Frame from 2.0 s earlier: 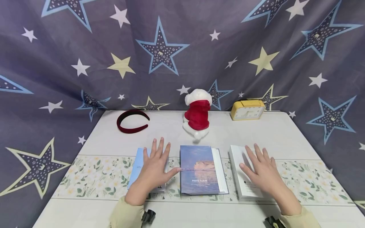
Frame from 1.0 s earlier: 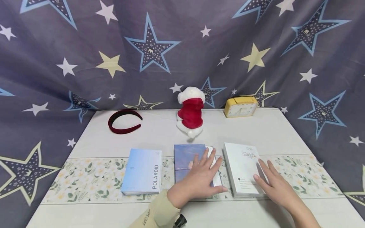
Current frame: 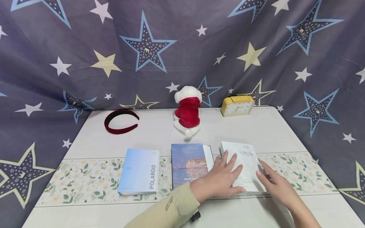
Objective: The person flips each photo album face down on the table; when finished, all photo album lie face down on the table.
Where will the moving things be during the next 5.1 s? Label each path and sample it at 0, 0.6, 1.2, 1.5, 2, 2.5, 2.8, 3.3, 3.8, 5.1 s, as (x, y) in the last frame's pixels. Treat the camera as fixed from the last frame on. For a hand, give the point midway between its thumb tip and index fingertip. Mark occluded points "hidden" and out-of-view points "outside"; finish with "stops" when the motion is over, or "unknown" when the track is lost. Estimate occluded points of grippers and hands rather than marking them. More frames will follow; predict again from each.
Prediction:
right hand: (254, 165) (261, 165) (265, 162) (268, 163) (264, 161) (263, 160) (264, 160) (262, 161) (259, 159) (248, 163)

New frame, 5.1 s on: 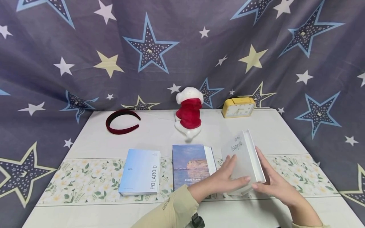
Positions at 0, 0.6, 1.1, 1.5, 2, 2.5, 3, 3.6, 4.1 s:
left hand: (238, 163) (237, 162) (236, 157) (235, 157) (238, 160) (232, 157) (226, 156) (224, 161) (228, 166)
right hand: (250, 165) (246, 164) (241, 164) (237, 164) (233, 166) (235, 169) (240, 170) (248, 170) (250, 171)

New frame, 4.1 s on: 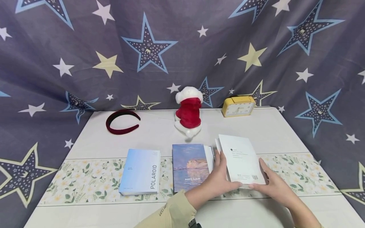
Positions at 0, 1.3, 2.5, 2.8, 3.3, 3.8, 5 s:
left hand: (228, 165) (228, 168) (228, 170) (228, 173) (230, 177) (230, 180) (195, 172)
right hand: (250, 170) (251, 170) (253, 171) (254, 173) (252, 174) (247, 172) (208, 172)

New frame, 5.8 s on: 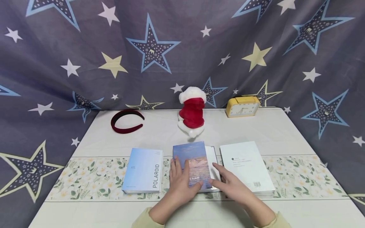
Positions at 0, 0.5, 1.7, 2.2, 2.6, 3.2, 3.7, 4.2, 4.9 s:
left hand: (191, 170) (190, 169) (187, 166) (186, 166) (190, 165) (194, 163) (196, 162) stops
right hand: (207, 170) (208, 166) (219, 157) (215, 160) (208, 166) (203, 167) (201, 168) (198, 169) (196, 172)

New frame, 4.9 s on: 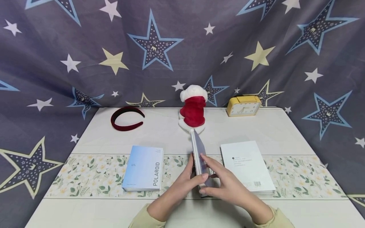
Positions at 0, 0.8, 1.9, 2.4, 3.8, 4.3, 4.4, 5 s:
left hand: (196, 158) (189, 159) (183, 162) (185, 165) (186, 163) (185, 163) (184, 162) (180, 167)
right hand: (197, 171) (199, 175) stops

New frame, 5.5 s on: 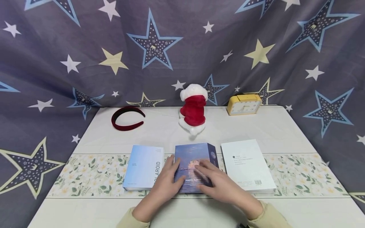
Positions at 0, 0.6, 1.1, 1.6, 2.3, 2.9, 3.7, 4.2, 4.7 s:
light blue Polaroid photo album: (144, 167) (144, 167) (144, 167) (145, 167) (146, 167) (146, 167) (151, 165) stops
left hand: (178, 166) (152, 162) (142, 164) (142, 163) (142, 163) (141, 163) (147, 160) (149, 159) (150, 159)
right hand: (192, 175) (165, 175) (155, 173) (161, 163) (162, 163) (164, 163) (163, 162) (159, 162) (156, 165)

